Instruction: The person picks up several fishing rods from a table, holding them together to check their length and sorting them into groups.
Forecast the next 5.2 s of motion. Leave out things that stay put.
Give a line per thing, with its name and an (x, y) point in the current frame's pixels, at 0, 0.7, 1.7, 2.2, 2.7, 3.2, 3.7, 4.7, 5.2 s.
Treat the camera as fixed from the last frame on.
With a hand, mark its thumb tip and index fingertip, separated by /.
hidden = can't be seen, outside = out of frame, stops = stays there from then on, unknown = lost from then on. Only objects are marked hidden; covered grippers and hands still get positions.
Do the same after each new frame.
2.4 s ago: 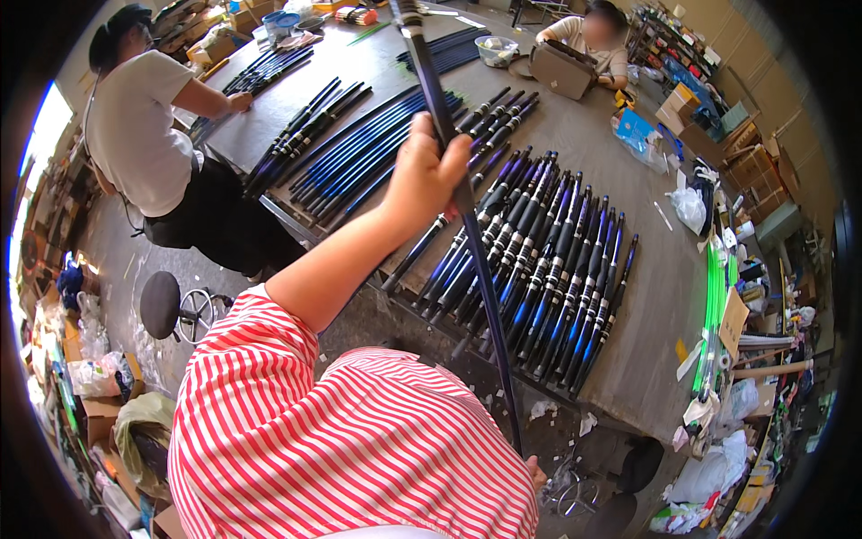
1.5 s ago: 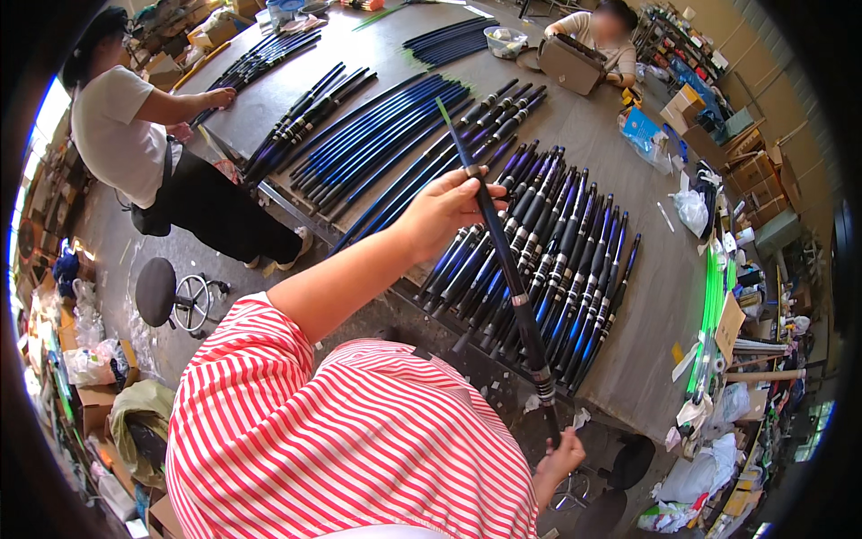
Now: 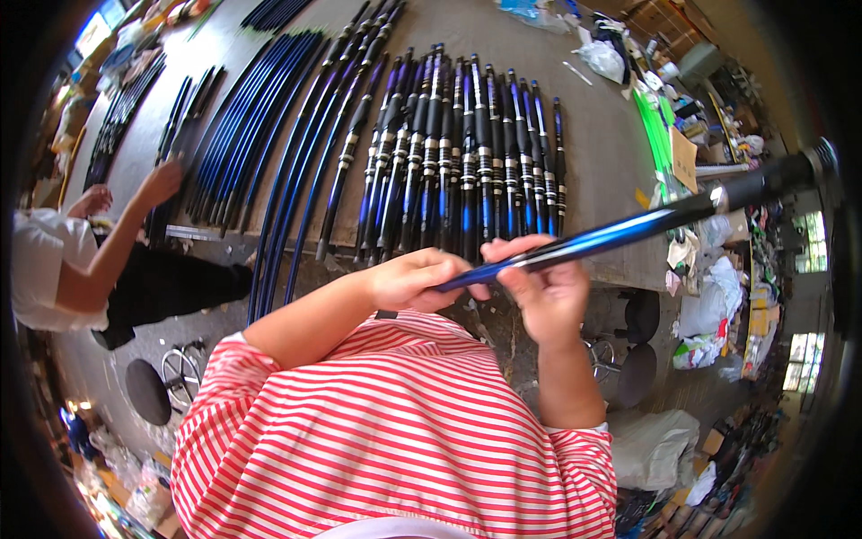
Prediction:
black and purple rod handle section: (700, 205) (612, 205) (395, 14) (340, 39) (340, 39) hidden hidden hidden hidden
thin blue rod section: (461, 280) (402, 251) (296, 214) (282, 220) (282, 220) hidden hidden hidden hidden
black and purple rod handle section: (350, 146) (350, 146) (350, 146) (350, 146) (350, 146) (350, 146) (349, 145) outside outside
thin blue rod section: hidden hidden hidden (270, 138) (269, 116) (382, 64) (649, 73) (419, 209) (429, 211)
left hand: (453, 268)/(466, 301) (393, 282)/(402, 234) (292, 261)/(283, 280) (256, 232)/(250, 237) (257, 202)/(248, 204) (452, 229)/(446, 216) (339, 241)/(318, 227) (301, 4)/(304, 28) (317, 25)/(314, 36)
right hand: (505, 272)/(512, 245) (580, 199)/(577, 208) (519, 223)/(500, 222) (538, 287)/(524, 286) (526, 302)/(515, 301) (455, 223)/(463, 195) (577, 285)/(547, 276) (537, 369)/(540, 385) (532, 363)/(530, 375)

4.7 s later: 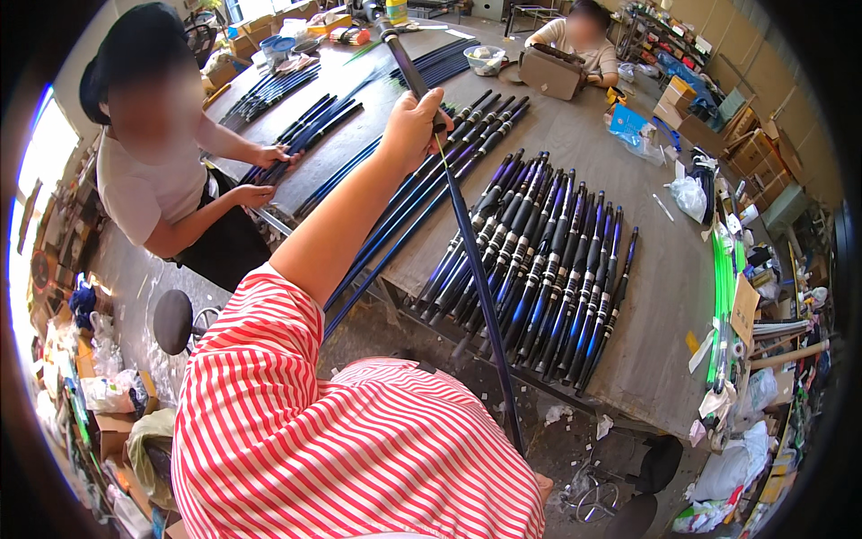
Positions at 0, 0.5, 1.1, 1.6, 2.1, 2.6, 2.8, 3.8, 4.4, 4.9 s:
black and purple rod handle section: (396, 44) (390, 30) (383, 34) (505, 108) (519, 291) (498, 372) (491, 394) (575, 394) (691, 350) (680, 370)
thin blue rod section: (482, 290) (489, 294) (488, 294) (524, 346) (462, 127) (396, 236) (374, 267) (399, 322) (495, 339) (501, 341)
left hand: (439, 87)/(437, 105) (446, 108)/(443, 115) (440, 114)/(434, 120) (530, 285)/(523, 265) (490, 221)/(504, 219) (362, 180)/(406, 230) (345, 212)/(386, 265) (421, 329)/(425, 349) (468, 339)/(460, 362) (377, 320)/(381, 305)
right hand: (528, 469)/(525, 487) (525, 460)/(519, 473) (530, 457)/(526, 472) (562, 413)/(528, 404) (552, 418)/(533, 430) (588, 461)/(581, 480) (595, 466)/(587, 484) (771, 431)/(752, 387) (536, 347)/(552, 334) (617, 357)/(617, 353)

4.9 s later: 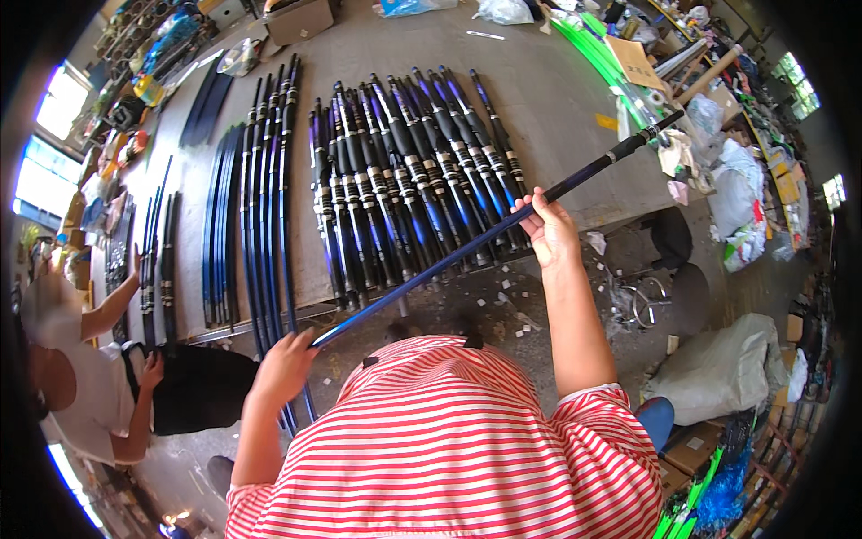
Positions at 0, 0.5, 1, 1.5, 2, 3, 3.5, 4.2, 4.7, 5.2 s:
black and purple rod handle section: (613, 155) (562, 151) (378, 55) (290, 120) stops
thin blue rod section: (411, 283) (428, 294) (310, 271) (286, 286) (283, 293) stops
black and purple rod handle section: (319, 195) (319, 195) (319, 195) (319, 195) (319, 195) (319, 195) (324, 199) (140, 149) (126, 164) (125, 156)
thin blue rod section: hidden hidden hidden hidden (222, 223) (310, 135) (458, 55) (387, 247) (389, 254) (396, 252)
left hand: (317, 352)/(310, 337) (389, 345)/(364, 354) (326, 316)/(331, 340) (312, 289)/(308, 298) (241, 291)/(224, 291) (447, 267)/(448, 265) (346, 270)/(332, 271) (179, 189)/(190, 191) (173, 179)/(184, 187) (191, 174)/(195, 177)
right hand: (538, 195)/(535, 191) (508, 177)/(505, 211) (436, 175)/(416, 183) (508, 255)/(496, 259) (539, 288)/(528, 291) (436, 243)/(429, 225) (557, 273)/(544, 290) (559, 332)/(564, 353) (554, 337)/(560, 360) (546, 335)/(548, 359)

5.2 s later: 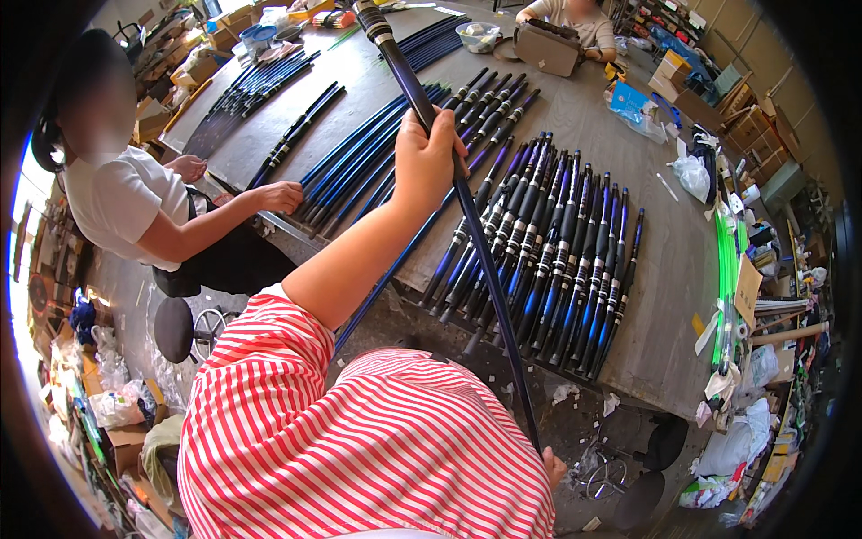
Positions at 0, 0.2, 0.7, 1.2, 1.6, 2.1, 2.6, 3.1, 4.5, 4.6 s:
black and purple rod handle section: (377, 27) (410, 21) (543, 235) (525, 337) (536, 402) (657, 341) (664, 305) (701, 343) (467, 96) (463, 95)
thin blue rod section: (497, 299) (505, 307) (507, 59) (436, 202) (418, 316) (466, 356) (482, 348) (515, 348) (359, 242) (360, 240)
left hand: (451, 112)/(448, 117) (487, 151)/(480, 156) (541, 326)/(552, 295) (418, 163)/(443, 185) (414, 279)/(433, 310) (490, 346)/(507, 370) (497, 338)/(513, 358) (381, 334)/(362, 344) (372, 254)/(360, 265) (370, 251)/(359, 261)
right hand: (549, 446)/(533, 464) (547, 438)/(529, 452) (562, 396)/(539, 405) (602, 443)/(592, 454) (667, 465)/(656, 463) (597, 386)/(623, 333) (513, 348)/(535, 328) (664, 341)/(671, 335) (563, 357)/(551, 353) (566, 367)/(555, 364)

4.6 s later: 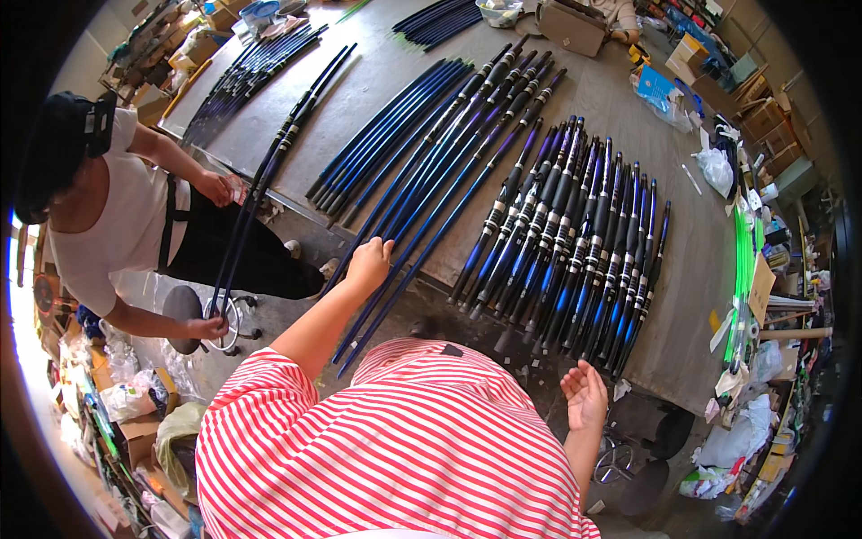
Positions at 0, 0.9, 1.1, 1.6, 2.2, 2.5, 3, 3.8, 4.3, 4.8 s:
black and purple rod handle section: (497, 212) (497, 212) (497, 212) (496, 212) outside outside outside outside (597, 246) (566, 315)
thin blue rod section: hidden (415, 114) (481, 109) (608, 214) (535, 272) (520, 282) (525, 286) (547, 304) outside (491, 174)
left hand: (392, 242)/(380, 252) (392, 185)/(390, 199) (495, 229)/(494, 241) (463, 281)/(453, 264) (463, 141)/(469, 147) (470, 75)/(470, 88) (505, 83)/(494, 96) (563, 134)/(545, 132) (596, 366)/(605, 328) (507, 199)/(519, 194)
right hand: (594, 368)/(582, 363) (578, 392)/(568, 388) (564, 349)/(551, 341) (603, 398)/(584, 410) (581, 431)/(566, 444) (579, 435)/(565, 450) (574, 434)/(559, 450) (567, 438)/(550, 454) (604, 392)/(578, 389) (634, 439)/(617, 439)

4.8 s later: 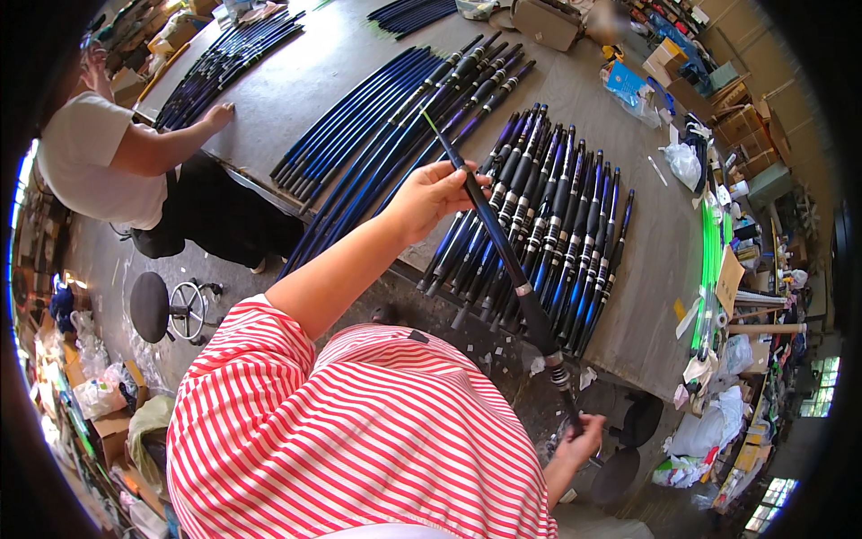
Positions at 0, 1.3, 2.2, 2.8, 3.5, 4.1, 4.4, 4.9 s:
black and purple rod handle section: (524, 290) (689, 335) (648, 331) (643, 275) (467, 75) (466, 89) hidden hidden
thin blue rod section: (450, 151) (487, 330) (451, 296) (474, 332) (360, 215) (357, 217) hidden hidden
thin blue rod section: hidden hidden hidden hidden hidden (381, 110) (472, 122) (667, 233)
left hand: (462, 171)/(475, 168) (509, 316)/(527, 338) (441, 315)/(460, 275) (430, 340)/(407, 363) (371, 219)/(362, 221) (348, 167)/(341, 174) (473, 225)/(472, 240) (462, 262)/(459, 237)
right hand: (601, 419)/(584, 419) (498, 339)/(519, 309) (608, 308)/(601, 314) (605, 290)/(587, 290) (549, 366)/(538, 362) (537, 370)/(526, 366) (512, 313)/(496, 305) (578, 389)/(552, 397)

